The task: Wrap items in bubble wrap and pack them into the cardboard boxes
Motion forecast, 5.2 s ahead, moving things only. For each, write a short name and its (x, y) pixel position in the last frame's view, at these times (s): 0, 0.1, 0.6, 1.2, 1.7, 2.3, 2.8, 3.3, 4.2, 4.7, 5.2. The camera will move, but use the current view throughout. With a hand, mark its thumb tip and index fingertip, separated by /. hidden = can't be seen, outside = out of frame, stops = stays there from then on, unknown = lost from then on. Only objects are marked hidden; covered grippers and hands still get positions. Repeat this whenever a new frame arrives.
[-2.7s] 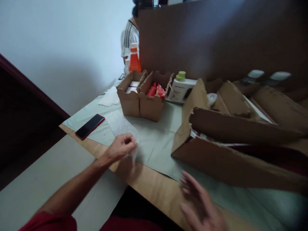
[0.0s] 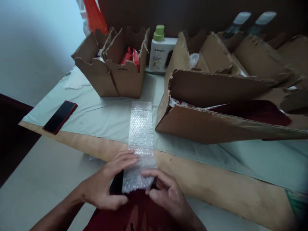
bubble wrap strip: (141, 144) (140, 136) (139, 129) (135, 131) (137, 135) (134, 153) (189, 199) (198, 170) (213, 119) (207, 120) (159, 120)
cardboard box with dark red pouch: (226, 112) (226, 112) (226, 112) (226, 112) (226, 112) (226, 112) (226, 112) (223, 117) (219, 113) (210, 116) (154, 110)
left hand: (127, 179)/(139, 158) (129, 167)/(138, 151) (128, 145)/(128, 128) (126, 144)/(128, 135) (127, 142)/(129, 134) (135, 159)/(138, 152) (164, 137)/(175, 113) (169, 131)/(186, 131) (169, 130)/(186, 123) (181, 128)/(166, 102) (133, 128)/(122, 119)
right hand: (148, 192)/(139, 174) (150, 177)/(144, 155) (147, 157)/(137, 152) (146, 152)/(140, 147) (145, 150)/(141, 142) (146, 165)/(144, 155) (201, 192)/(194, 190) unknown

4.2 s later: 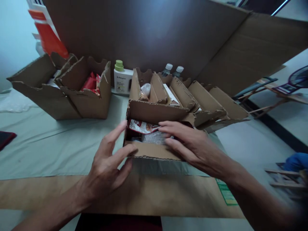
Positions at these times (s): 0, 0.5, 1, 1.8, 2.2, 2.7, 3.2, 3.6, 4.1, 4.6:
bubble wrap strip: (156, 138) (159, 135) (118, 143) (105, 159) (116, 135) (111, 102) (110, 88) stops
cardboard box with dark red pouch: (159, 133) (158, 132) (108, 134) (112, 148) (129, 130) (121, 104) (119, 96) (117, 91) stops
cardboard box with red snack bags: (88, 89) (88, 89) (88, 89) (88, 89) (88, 89) (88, 89) (88, 89) (88, 89) (82, 99) (120, 147)
left hand: (126, 153)/(136, 146) (138, 147)/(126, 123) (89, 158)/(78, 148) (90, 174)/(72, 149) (125, 172)/(107, 137) (110, 128)/(104, 121) (114, 123)/(114, 118) (97, 151)/(101, 145) (61, 156)/(55, 146) (78, 172)/(63, 150)
right hand: (169, 139)/(158, 133) (177, 150)/(177, 136) (149, 161)/(147, 144) (145, 172)/(147, 152) (139, 165)/(141, 150) (140, 158)/(136, 149) (137, 161)/(132, 156) (122, 140)/(116, 132) (87, 116)/(79, 116) (167, 182)/(171, 152)

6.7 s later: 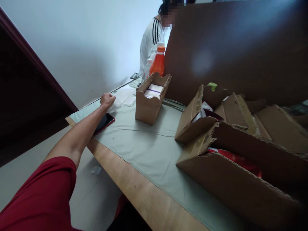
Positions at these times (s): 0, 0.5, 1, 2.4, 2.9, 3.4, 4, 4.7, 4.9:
cardboard box with red snack bags: (241, 173) (241, 173) (241, 173) (241, 173) (241, 173) (241, 173) (241, 173) (241, 173) (247, 181)
bubble wrap strip: (118, 98) (114, 103) (131, 127) outside (200, 229) (196, 222) outside outside outside
left hand: (115, 98)/(113, 98) (117, 100)/(114, 98) (128, 136)/(128, 138) outside/(189, 227) outside outside outside/(179, 213) outside/(281, 223) (225, 178)/(255, 184)

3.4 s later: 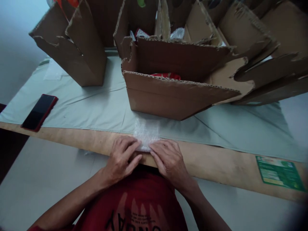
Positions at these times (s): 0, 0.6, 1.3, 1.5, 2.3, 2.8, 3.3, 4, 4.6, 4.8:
cardboard box with red snack bags: (178, 80) (178, 80) (178, 80) (175, 87) (175, 86) (147, 108) (163, 100) (86, 94) (90, 81) (87, 82)
bubble wrap strip: (147, 135) (150, 140) (209, 139) (239, 52) (196, 87) (175, 103) (185, 96) (91, 73) (93, 60) (92, 60)
left hand: (137, 151)/(142, 142) (135, 148)/(134, 136) (149, 126)/(154, 92) (141, 89)/(153, 78) (137, 103)/(121, 75) (120, 133)/(109, 110) (126, 140)/(111, 114) (106, 143)/(76, 130) (118, 133)/(91, 113) (115, 133)/(87, 116)
right hand: (153, 151)/(146, 147) (153, 143)/(150, 138) (206, 145)/(202, 144) (278, 31)/(252, 50) (225, 110)/(230, 96) (178, 131)/(180, 116) (182, 129)/(185, 114) (111, 87)/(117, 65) (119, 87)/(120, 80) (115, 91)/(117, 83)

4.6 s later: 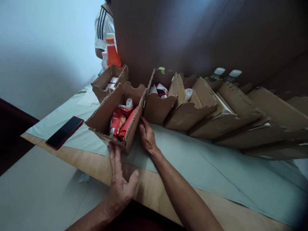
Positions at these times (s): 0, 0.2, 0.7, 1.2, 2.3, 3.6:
cardboard box with red snack bags: (119, 117) (117, 118) (118, 119) (121, 118) (136, 95) (136, 94)
bubble wrap strip: (127, 105) (126, 105) (127, 106) (130, 107) (138, 85) (137, 86)
left hand: (134, 168)/(117, 146) (131, 168)/(111, 147) (129, 166)/(109, 147) (124, 165)/(108, 146) (146, 127)/(134, 112) (76, 106)/(81, 101)
right hand: (140, 125)/(139, 117) (136, 127)/(137, 119) (158, 97)/(155, 97) (151, 109)/(148, 104) (147, 131)/(143, 128) (143, 150)/(141, 139)

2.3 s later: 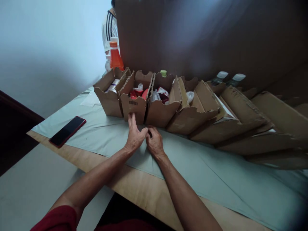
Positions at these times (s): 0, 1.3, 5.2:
smartphone in red case: (68, 131) (68, 131) (106, 146)
left hand: (146, 129)/(135, 114) (78, 107)/(83, 102) (104, 158)/(97, 131)
right hand: (147, 133)/(143, 130) (141, 152)/(140, 141) unknown

